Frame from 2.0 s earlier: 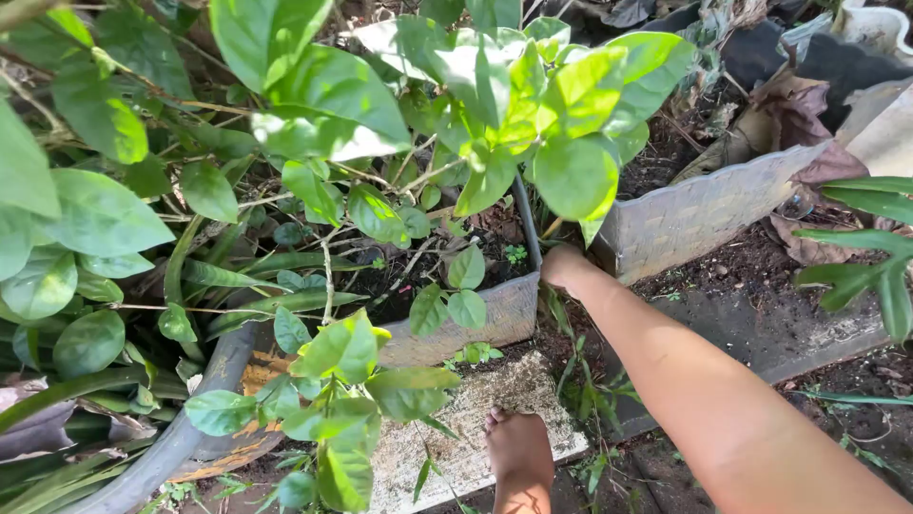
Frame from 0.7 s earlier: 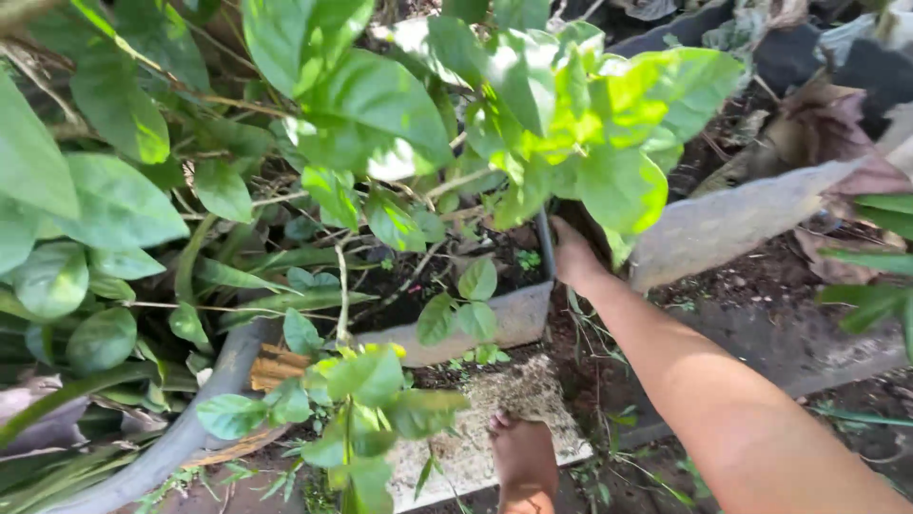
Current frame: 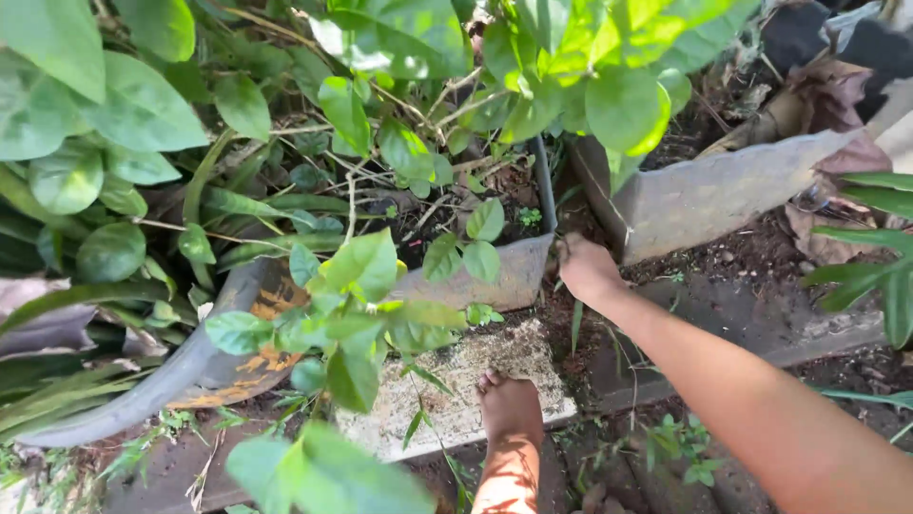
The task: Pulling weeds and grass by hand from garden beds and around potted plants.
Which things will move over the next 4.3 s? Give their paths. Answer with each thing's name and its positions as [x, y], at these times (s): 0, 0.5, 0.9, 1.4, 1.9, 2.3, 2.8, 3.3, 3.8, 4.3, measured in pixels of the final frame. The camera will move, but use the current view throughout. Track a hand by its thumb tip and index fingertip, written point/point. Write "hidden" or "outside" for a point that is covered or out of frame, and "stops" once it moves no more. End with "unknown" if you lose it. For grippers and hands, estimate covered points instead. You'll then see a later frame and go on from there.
bunch of long grass blades: [573, 303] [576, 291] [578, 281] [580, 271] [763, 346] [847, 513] [847, 513] [847, 513] [847, 513] hidden
left hand: [523, 421]/[508, 398] [520, 412]/[503, 392] [510, 411]/[496, 377] [518, 419]/[504, 385] [499, 416]/[484, 381] [427, 472]/[400, 429] outside outside outside outside/[370, 499]
right hand: [571, 257]/[566, 268] [555, 205]/[551, 192] [558, 194]/[551, 186] [553, 216]/[542, 215] [903, 372]/[864, 361] [836, 394]/[835, 400] [683, 452]/[680, 461] outside outside [483, 446]/[506, 449]

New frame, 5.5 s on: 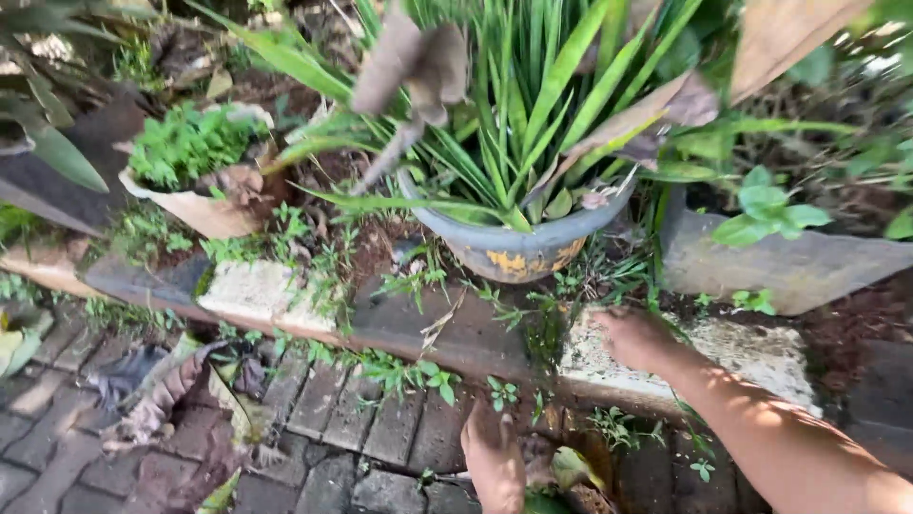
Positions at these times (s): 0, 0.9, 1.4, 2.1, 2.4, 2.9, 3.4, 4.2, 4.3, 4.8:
grass clump with soil on its roots: [616, 271] [642, 253] [524, 471] outside stops
left hand: [507, 415]/[479, 405] outside outside outside [560, 491]/[556, 492] [635, 428]/[635, 423] [602, 509]/[605, 505] [563, 507]/[575, 506] [552, 500]/[560, 495] [517, 500]/[523, 495]
right hand: [604, 350]/[588, 319] [595, 286]/[615, 295] [402, 468]/[395, 492] [609, 353]/[602, 328] [652, 316]/[644, 310] [725, 309]/[726, 309] [778, 357]/[805, 342] [642, 343]/[640, 334] [624, 323]/[625, 301] [569, 305]/[576, 274]

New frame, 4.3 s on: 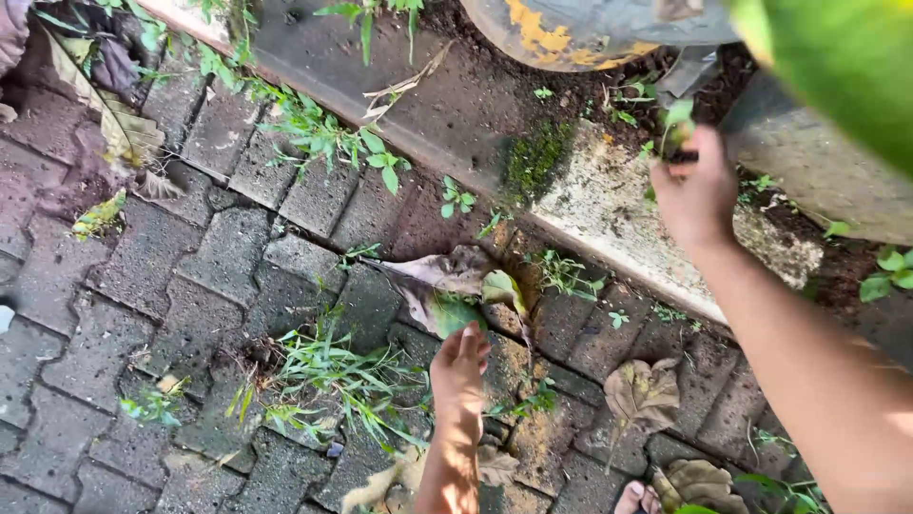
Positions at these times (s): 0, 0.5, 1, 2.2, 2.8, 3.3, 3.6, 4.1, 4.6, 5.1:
left hand: [468, 333]/[478, 325] [432, 317]/[441, 309] [348, 350]/[367, 342] outside outside outside outside outside outside outside
right hand: [648, 170]/[669, 139] [589, 112]/[622, 64] [426, 207]/[418, 185] outside outside outside outside outside outside outside

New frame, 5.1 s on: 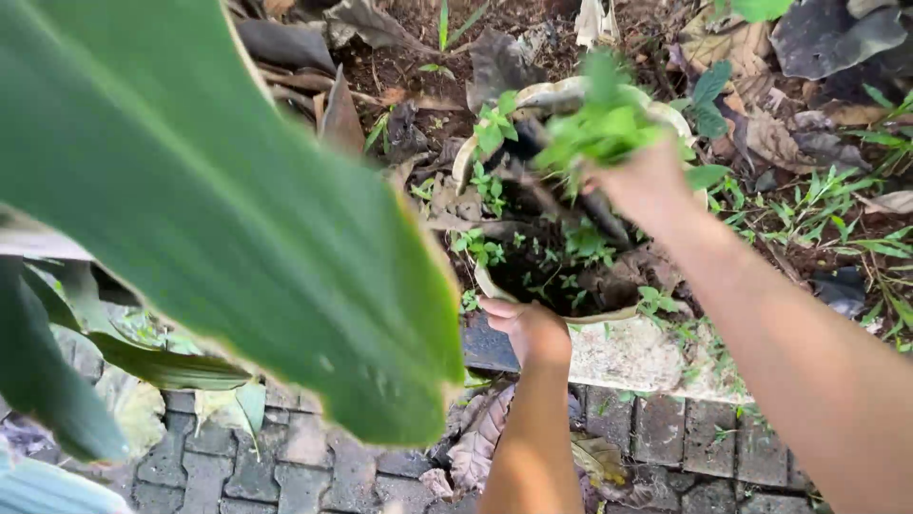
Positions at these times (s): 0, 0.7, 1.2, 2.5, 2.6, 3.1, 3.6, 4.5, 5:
large bunch of leafy weeds: [599, 131] [804, 95] [646, 492] stops
handful of light green weed sprigs: hidden [660, 168] [660, 168] [631, 97] [604, 85] [501, 178] [541, 125] [459, 193] [469, 233]
left hand: [539, 327]/[522, 310] [534, 324]/[510, 309] [483, 339]/[503, 306] [519, 343]/[528, 313] [520, 339]/[531, 309] [535, 363]/[531, 305] [560, 387]/[550, 314] [542, 326]/[504, 305] [540, 307]/[488, 306]
right hand: [574, 183]/[588, 139] [742, 124]/[779, 121] [667, 295]/[673, 276] [632, 145]/[635, 132] [613, 158]/[604, 146] [549, 198]/[547, 192] [549, 167]/[557, 135] [487, 221]/[480, 203] [501, 256]/[485, 241]

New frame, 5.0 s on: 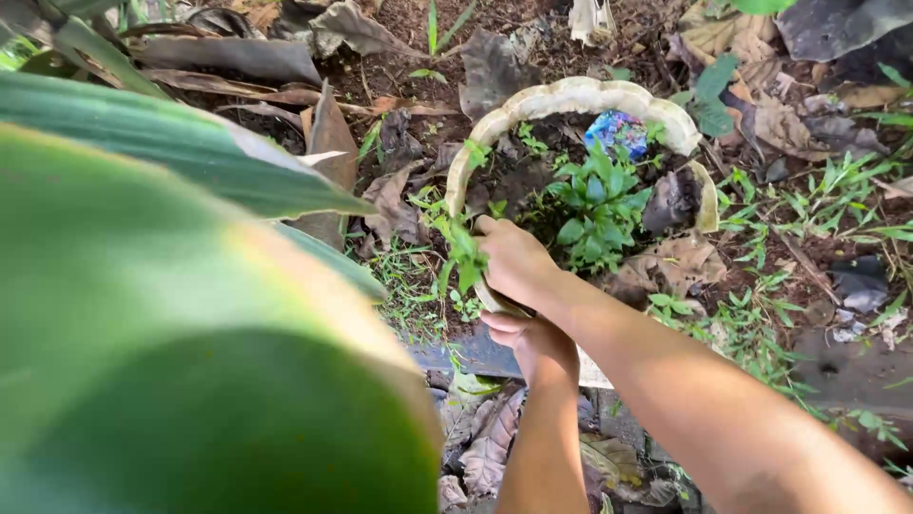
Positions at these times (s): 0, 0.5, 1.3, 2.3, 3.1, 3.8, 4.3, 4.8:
handful of light green weed sprigs: [461, 250] [538, 307] hidden hidden hidden hidden hidden hidden
left hand: [541, 318]/[487, 320] [502, 311]/[494, 323] [523, 367]/[509, 311] [507, 349]/[507, 315] [494, 352]/[492, 315] [487, 341]/[477, 319] [495, 370]/[485, 308] [522, 341]/[482, 298]
right hand: [496, 270]/[480, 255] [575, 300]/[577, 303] [645, 355]/[641, 345] [624, 192]/[604, 173] [592, 292]/[596, 290] [679, 345]/[675, 313] [621, 310]/[640, 292] [627, 360]/[608, 354]

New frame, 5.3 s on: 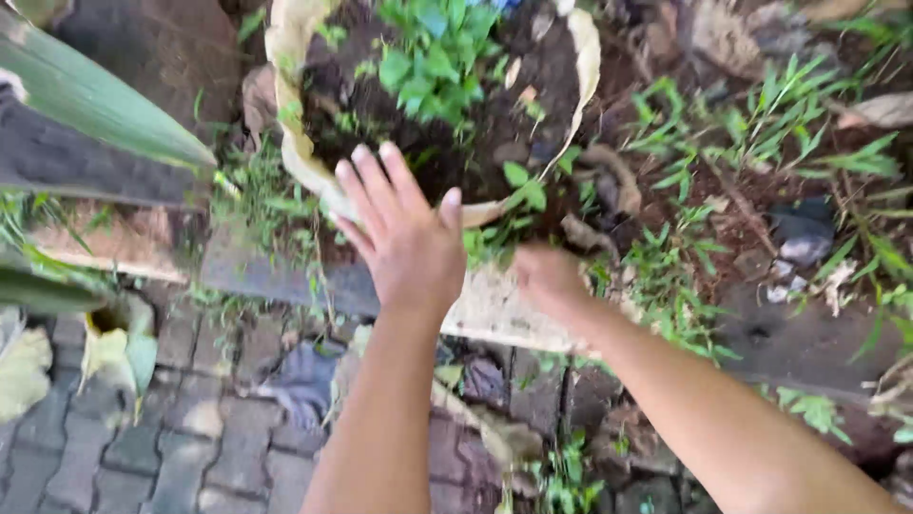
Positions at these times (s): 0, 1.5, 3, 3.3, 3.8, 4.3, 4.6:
tuft of narrow-leaved grass: [671, 278] [670, 250] [669, 140] [691, 166] [546, 171] hidden hidden
left hand: [450, 196]/[381, 157] [564, 370]/[537, 335] [559, 335]/[539, 289] [544, 331]/[543, 292] [557, 321]/[555, 313] [565, 353]/[535, 314] [449, 382]/[413, 359]
right hand: [519, 277]/[524, 281] [696, 284]/[683, 292] [710, 154]/[690, 120] [721, 165]/[705, 140] [548, 182]/[549, 189] [529, 237]/[512, 231] [488, 262]/[440, 250]

